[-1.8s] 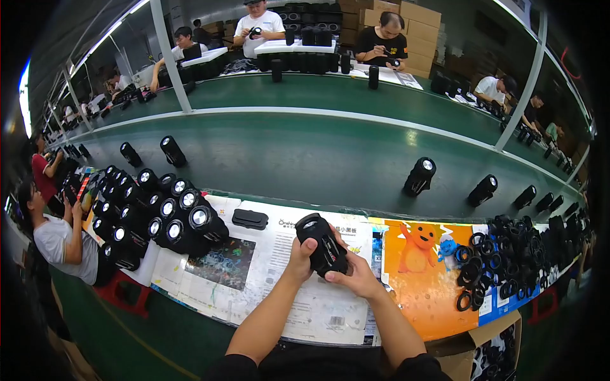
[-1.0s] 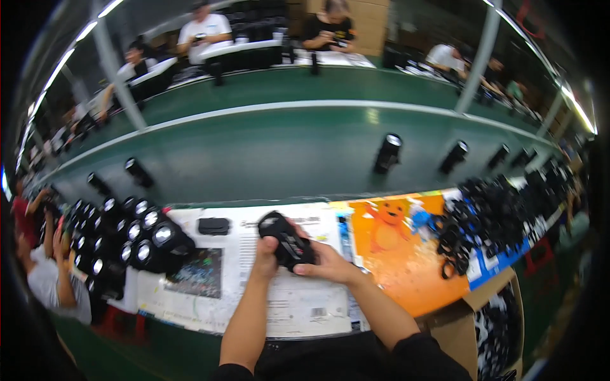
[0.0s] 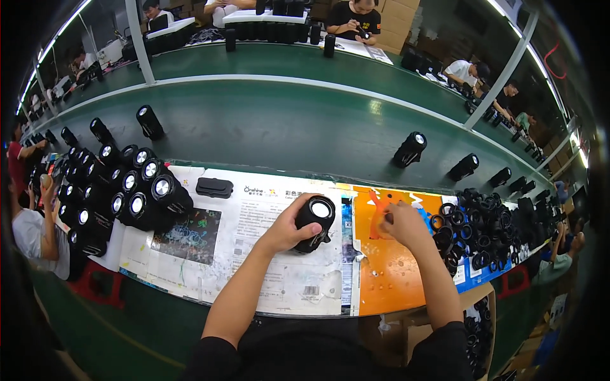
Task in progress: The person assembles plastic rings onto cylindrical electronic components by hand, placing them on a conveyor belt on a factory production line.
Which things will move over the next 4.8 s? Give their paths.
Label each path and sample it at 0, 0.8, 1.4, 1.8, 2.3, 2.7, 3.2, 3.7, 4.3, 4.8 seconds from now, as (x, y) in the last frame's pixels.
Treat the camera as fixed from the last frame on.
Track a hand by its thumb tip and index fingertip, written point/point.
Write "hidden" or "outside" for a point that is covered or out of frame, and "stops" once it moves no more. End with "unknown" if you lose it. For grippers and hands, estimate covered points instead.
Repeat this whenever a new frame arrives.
black cylindrical speaker: (314, 224) (295, 219) (301, 221) (300, 225) (300, 225) (299, 224) (297, 222) (294, 231) (293, 231) (271, 219)
black plastic ring: (389, 218) (379, 226) (360, 206) (327, 207) (328, 208) (326, 210) (322, 208) (317, 212) hidden hidden
left hand: (321, 227)/(321, 198) (321, 218)/(320, 194) (329, 224)/(324, 197) (332, 229)/(327, 201) (333, 229)/(328, 199) (333, 233)/(330, 198) (331, 232)/(329, 198) (323, 222)/(327, 198) (330, 231)/(330, 215) (252, 182)/(285, 179)
right hand: (390, 217)/(395, 212) (385, 236)/(383, 229) (368, 209)/(366, 207) (337, 217)/(335, 210) (339, 221)/(328, 211) (348, 221)/(317, 215) (346, 219)/(312, 216) (327, 230)/(307, 203) (304, 191)/(294, 188) (326, 211)/(312, 209)

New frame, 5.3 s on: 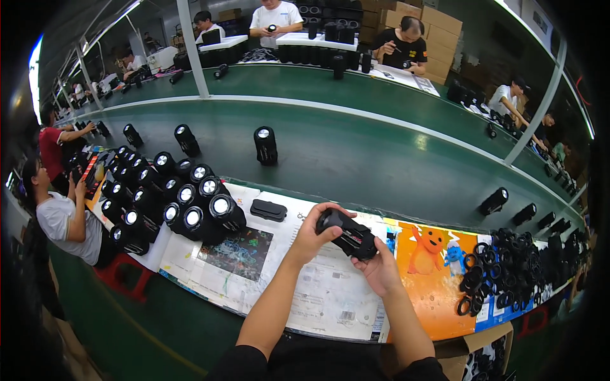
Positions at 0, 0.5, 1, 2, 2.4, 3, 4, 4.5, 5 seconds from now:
black cylindrical speaker: (347, 235) (401, 169) (479, 199) stops
black cylindrical speaker: (266, 146) (273, 141) (363, 216) (345, 236) (353, 241) (354, 241) (355, 238) (354, 240) (365, 234)
left hand: (341, 229)/(339, 203) (279, 149)/(253, 131) (352, 213)/(333, 194) (333, 231)/(332, 210) (339, 228)/(335, 214) (333, 234)/(341, 216) (316, 212)/(332, 202) (333, 229)/(338, 214) (321, 217)/(324, 213)
right hand: (379, 236)/(363, 236) (399, 172)/(403, 155) (346, 249)/(359, 217) (335, 269)/(341, 240) (333, 270)/(342, 241) (336, 271)/(336, 249) (333, 267)/(340, 243) (334, 270)/(339, 246) (345, 264)/(347, 242)

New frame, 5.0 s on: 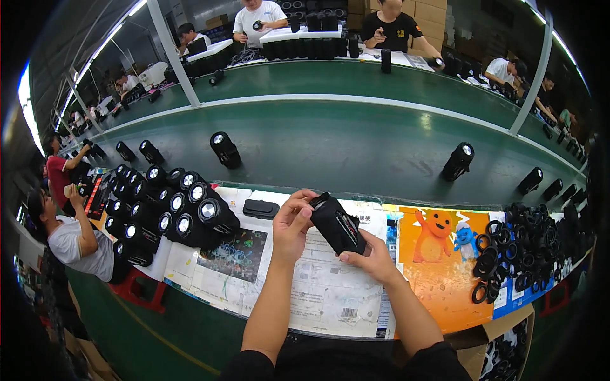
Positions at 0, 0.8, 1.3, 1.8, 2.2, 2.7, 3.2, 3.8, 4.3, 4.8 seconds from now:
black cylindrical speaker: (337, 226) (338, 230) (366, 246) (356, 242) (354, 240) (352, 240) (351, 241) stops
black plastic ring: hidden hidden hidden (483, 243) (452, 238) (430, 257) (422, 254) (369, 225) (366, 228) (363, 227)
left hand: (307, 210)/(311, 206) (321, 220)/(332, 203) (362, 251)/(357, 219) (357, 242)/(353, 213) (354, 240)/(353, 213) (353, 241)/(357, 213) (361, 242)/(363, 217) (369, 252)/(369, 220) (369, 251)/(368, 215) (369, 248)/(367, 214)
right hand: (340, 257)/(343, 234) (332, 261)/(341, 233) (483, 257)/(488, 250) (483, 260)/(488, 247) (456, 247)/(463, 239) (438, 265)/(428, 253) (422, 262)/(428, 252) (384, 239)/(379, 227) (377, 244)/(361, 230) (375, 239)/(353, 230)

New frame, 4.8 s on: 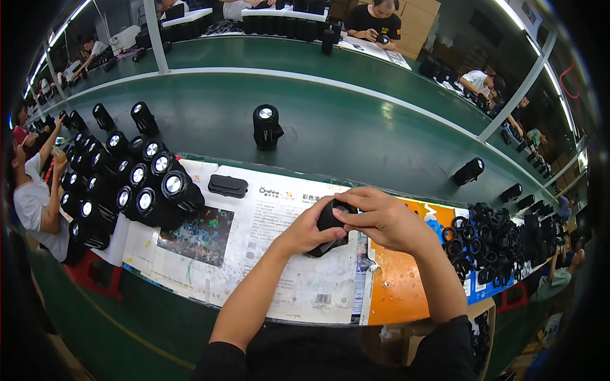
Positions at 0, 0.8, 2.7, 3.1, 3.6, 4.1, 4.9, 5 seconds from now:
black cylindrical speaker: (331, 228) (331, 226) (443, 169) stops
black cylindrical speaker: (267, 127) (267, 127) (342, 169) (319, 206) (327, 210) (338, 217) (361, 234) (356, 233)
black plastic ring: hidden hidden hidden hidden hidden hidden (446, 251) (432, 237)
left hand: (345, 233)/(342, 198) (347, 234)/(348, 201) (328, 168)/(316, 145) (307, 192)/(305, 173) (311, 214)/(320, 192) (315, 217)/(320, 198) (339, 242)/(336, 208) (339, 241)/(339, 209)
right hand: (354, 224)/(333, 213) (361, 228)/(338, 217) (335, 200)/(347, 173) (305, 239)/(321, 206) (312, 250)/(317, 229) (311, 251)/(317, 230) (447, 248)/(449, 241) (436, 241)/(438, 233)

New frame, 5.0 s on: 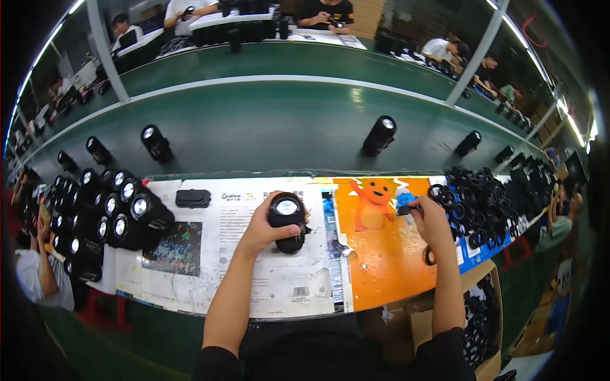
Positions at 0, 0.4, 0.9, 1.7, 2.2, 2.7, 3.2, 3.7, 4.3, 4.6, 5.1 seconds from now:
black cylindrical speaker: (288, 222) (292, 222) (302, 223) (301, 223) (301, 223) (300, 222) (298, 226) (293, 224) (300, 168) (321, 132) (344, 130)
black cylindrical speaker: (156, 143) (156, 143) (156, 143) (156, 143) (156, 143) (156, 143) (156, 143) (156, 143) (156, 143) (199, 134) (223, 196)
black plastic ring: (407, 210) (352, 220) (308, 196) (304, 209) (305, 211) (304, 211) (299, 215) hidden hidden hidden hidden
left hand: (300, 231)/(296, 200) (304, 228)/(301, 199) (316, 234)/(311, 200) (317, 236)/(314, 195) (318, 236)/(317, 198) (317, 237)/(315, 201) (316, 233)/(313, 208) (305, 218)/(304, 195) (238, 170)/(232, 160) (229, 137)/(205, 120) (255, 177)/(259, 163)
right hand: (413, 213)/(413, 205) (361, 233)/(355, 220) (324, 202)/(320, 200) (319, 223)/(296, 212) (325, 222)/(299, 218) (327, 222)/(297, 219) (275, 180)/(273, 180) (280, 164)/(278, 164) (315, 158)/(318, 151) (316, 126)/(317, 116) (269, 227)/(276, 203)

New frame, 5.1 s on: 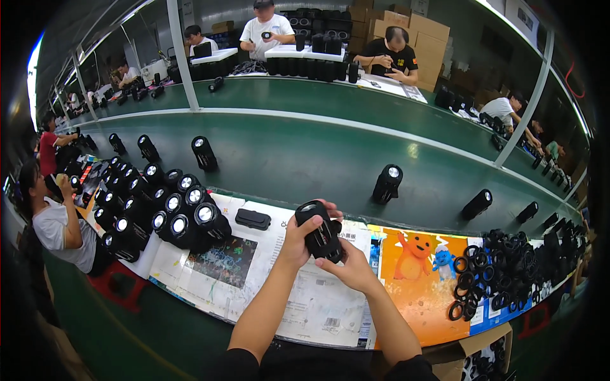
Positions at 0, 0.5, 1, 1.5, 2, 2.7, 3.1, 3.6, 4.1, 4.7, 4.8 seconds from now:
black cylindrical speaker: (319, 232) (311, 244) (316, 249) (380, 264) (367, 269) (338, 261) (327, 266) (323, 265) (325, 258) (320, 259) (320, 261)
black plastic ring: hidden hidden hidden (464, 265) (431, 254) (395, 258) (347, 249) (349, 251) (345, 253) (338, 256) (338, 256)
left hand: (320, 216)/(325, 204) (301, 234)/(318, 220) (318, 241)/(329, 230) (328, 256)/(329, 238) (345, 271)/(338, 241) (353, 267)/(351, 240) (355, 272)/(356, 241) (355, 271)/(356, 241) (355, 276)/(358, 244) (350, 279)/(354, 245) (349, 282)/(355, 245)
right hand: (320, 261)/(330, 241) (318, 280)/(323, 259) (325, 282)/(325, 266) (418, 255)/(421, 251) (434, 265)/(434, 260) (398, 261)/(397, 258) (361, 256)/(359, 251) (362, 263)/(353, 251) (365, 267)/(346, 256) (366, 265)/(336, 264) (367, 266)/(337, 264)

